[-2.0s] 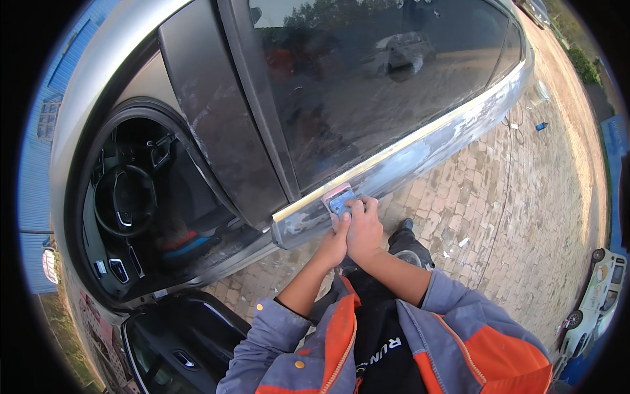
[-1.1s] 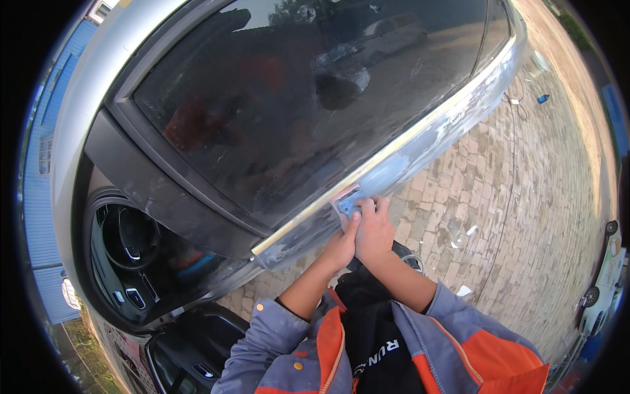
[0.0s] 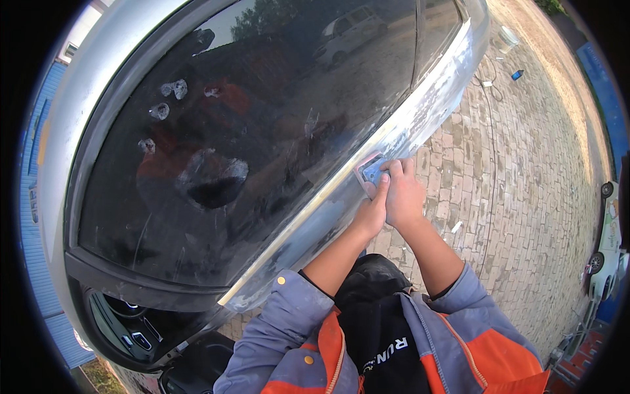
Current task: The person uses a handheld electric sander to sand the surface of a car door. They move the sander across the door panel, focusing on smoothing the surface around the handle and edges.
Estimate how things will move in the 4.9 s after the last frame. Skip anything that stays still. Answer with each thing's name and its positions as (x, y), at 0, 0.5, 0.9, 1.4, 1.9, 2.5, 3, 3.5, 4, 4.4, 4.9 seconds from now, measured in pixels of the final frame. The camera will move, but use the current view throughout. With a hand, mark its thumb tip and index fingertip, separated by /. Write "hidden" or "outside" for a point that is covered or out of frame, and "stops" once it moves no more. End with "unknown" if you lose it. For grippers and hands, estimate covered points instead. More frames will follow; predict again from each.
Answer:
blue handheld sander with pink pad: (374, 171) (347, 193) (379, 163) (379, 164) (362, 180) (406, 133) (434, 108) (370, 172) (340, 207) (403, 150) (404, 157)
left hand: (382, 174)/(385, 194) (346, 204)/(365, 206) (382, 167)/(394, 186) (382, 169)/(393, 189) (365, 188)/(380, 201) (416, 135)/(414, 163) (452, 109)/(432, 142) (378, 187)/(373, 189) (341, 227)/(343, 218) (418, 164)/(405, 167) (417, 169)/(403, 177)
right hand: (373, 184)/(386, 169) (354, 210)/(356, 196) (378, 178)/(388, 161) (381, 176)/(389, 163) (362, 197)/(372, 181) (414, 140)/(417, 129) (434, 115)/(445, 105) (368, 189)/(382, 175) (346, 223)/(351, 212) (399, 163)/(417, 152) (398, 167)/(418, 156)

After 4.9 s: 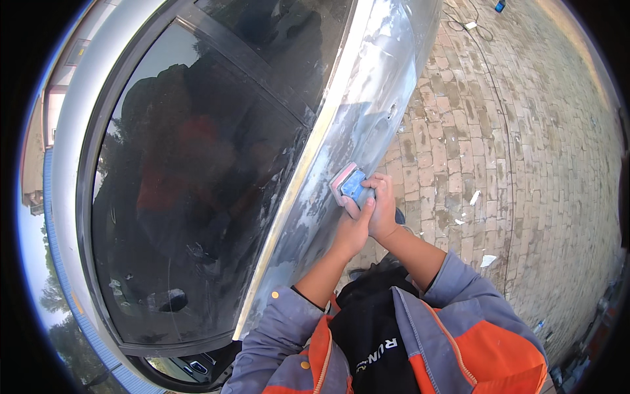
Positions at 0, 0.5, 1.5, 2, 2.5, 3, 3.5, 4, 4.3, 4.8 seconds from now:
blue handheld sander with pink pad: (352, 185) (309, 262) (313, 261) (327, 240) (312, 271) (293, 298) (288, 308) (286, 305) (277, 319) (270, 328)
left hand: (368, 198)/(365, 200) (320, 276)/(328, 262) (327, 274)/(331, 258) (344, 253)/(348, 244) (326, 284)/(332, 270) (305, 308)/(312, 293) (301, 318)/(308, 301) (297, 318)/(304, 303) (286, 331)/(295, 318) (279, 338)/(286, 325)
right hand: (346, 200)/(365, 183) (308, 278)/(312, 266) (316, 277)/(316, 268) (325, 255)/(332, 240) (314, 283)/(313, 272) (293, 312)/(289, 306) (291, 323)/(282, 320) (286, 316)/(286, 312) (276, 329)/(275, 326) (269, 340)/(268, 336)

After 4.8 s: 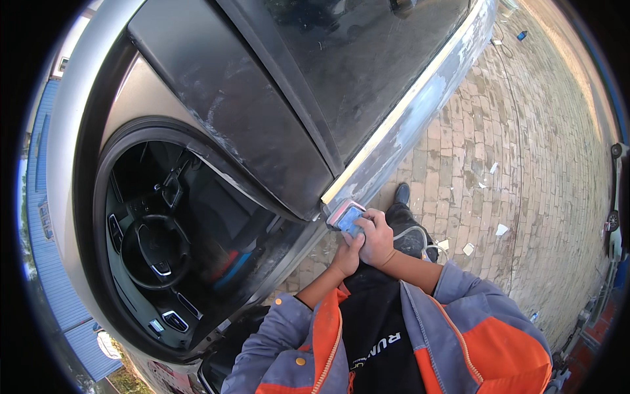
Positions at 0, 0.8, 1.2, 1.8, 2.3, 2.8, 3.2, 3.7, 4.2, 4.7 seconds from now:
blue handheld sander with pink pad: (348, 219) (397, 162) (404, 155) (414, 139) (398, 154) (393, 169) (388, 165) (374, 182) (360, 203) (351, 219)
left hand: (360, 234)/(361, 225) (397, 208)/(384, 197) (394, 127)/(405, 100) (385, 127)/(389, 101) (398, 118)/(403, 90) (404, 110)/(403, 74) (403, 82)/(397, 42) (298, 188)/(255, 188) (265, 196)/(246, 183) (316, 216)/(293, 207)
right hand: (347, 236)/(357, 222) (389, 174)/(412, 162) (403, 154)/(414, 156) (413, 140)/(420, 145) (401, 149)/(401, 156) (387, 177)/(400, 170) (382, 171)/(393, 166) (367, 190)/(380, 182) (356, 212)/(365, 208) (348, 225)/(355, 225)

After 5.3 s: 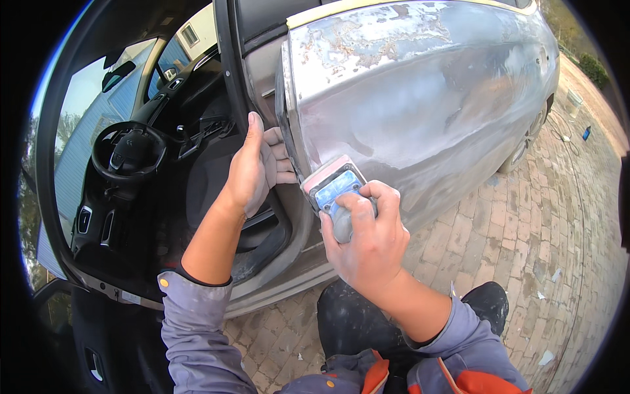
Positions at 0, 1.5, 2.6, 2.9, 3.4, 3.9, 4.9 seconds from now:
blue handheld sander with pink pad: (338, 194) (330, 107) (339, 190) (346, 190) (338, 198) (336, 224) (352, 254)
left hand: (252, 108)/(306, 134) (266, 117)/(323, 140) (262, 118)/(320, 126) (266, 121)/(315, 127) (268, 123)/(314, 125) (263, 122)/(312, 129) (284, 141)/(290, 137)
right hand: (331, 216)/(342, 197) (326, 134)/(345, 104) (329, 210)/(349, 191) (339, 211)/(358, 193) (333, 219)/(348, 201) (325, 242)/(339, 235) (339, 263)/(354, 261)

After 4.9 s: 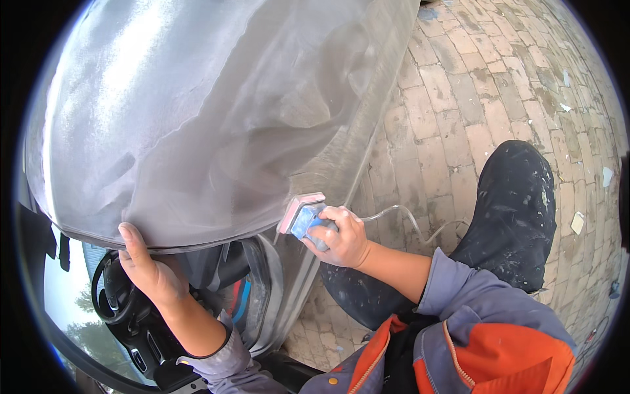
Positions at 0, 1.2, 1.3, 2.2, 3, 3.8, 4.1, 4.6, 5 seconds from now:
blue handheld sander with pink pad: (306, 220) (329, 214) (328, 216) (344, 210) (357, 153) (239, 68) (244, 191) (208, 187) (298, 201)
left hand: (115, 225)/(132, 198) (113, 228)/(125, 209) (111, 229)/(123, 209) (103, 237)/(116, 214) (114, 228)/(127, 209) (161, 216)/(172, 199) (157, 216)/(186, 203) (136, 205)/(175, 180) (122, 215)/(167, 188)
right hand: (303, 237)/(309, 229) (331, 230)/(334, 222) (330, 235)/(331, 225) (342, 224)/(349, 210) (352, 160)/(371, 149) (240, 109)/(246, 60) (264, 207)/(245, 199) (238, 213)/(216, 199) (302, 213)/(299, 206)

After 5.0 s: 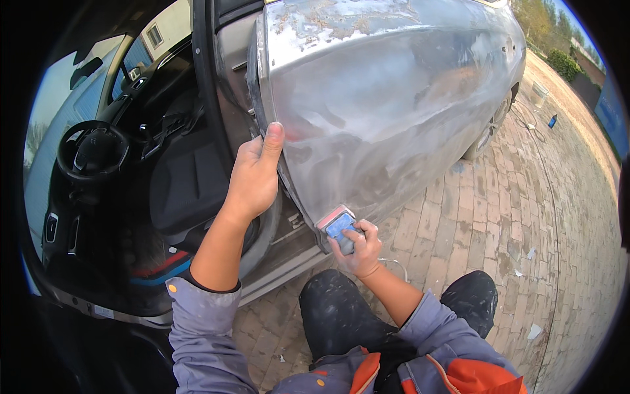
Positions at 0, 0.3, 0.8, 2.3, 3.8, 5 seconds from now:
blue handheld sander with pink pad: (340, 227) (324, 211) (324, 239) (341, 225) (348, 220) (402, 184)
left hand: (276, 122)/(295, 144) (273, 123)/(295, 146) (273, 129)/(263, 132) (256, 129)/(250, 133) (255, 129)/(246, 130) (245, 126)/(236, 129)
right hand: (330, 237)/(344, 229) (317, 231)/(331, 221) (317, 253)/(329, 246) (327, 237)/(347, 231) (336, 231)/(356, 224) (397, 181)/(409, 185)

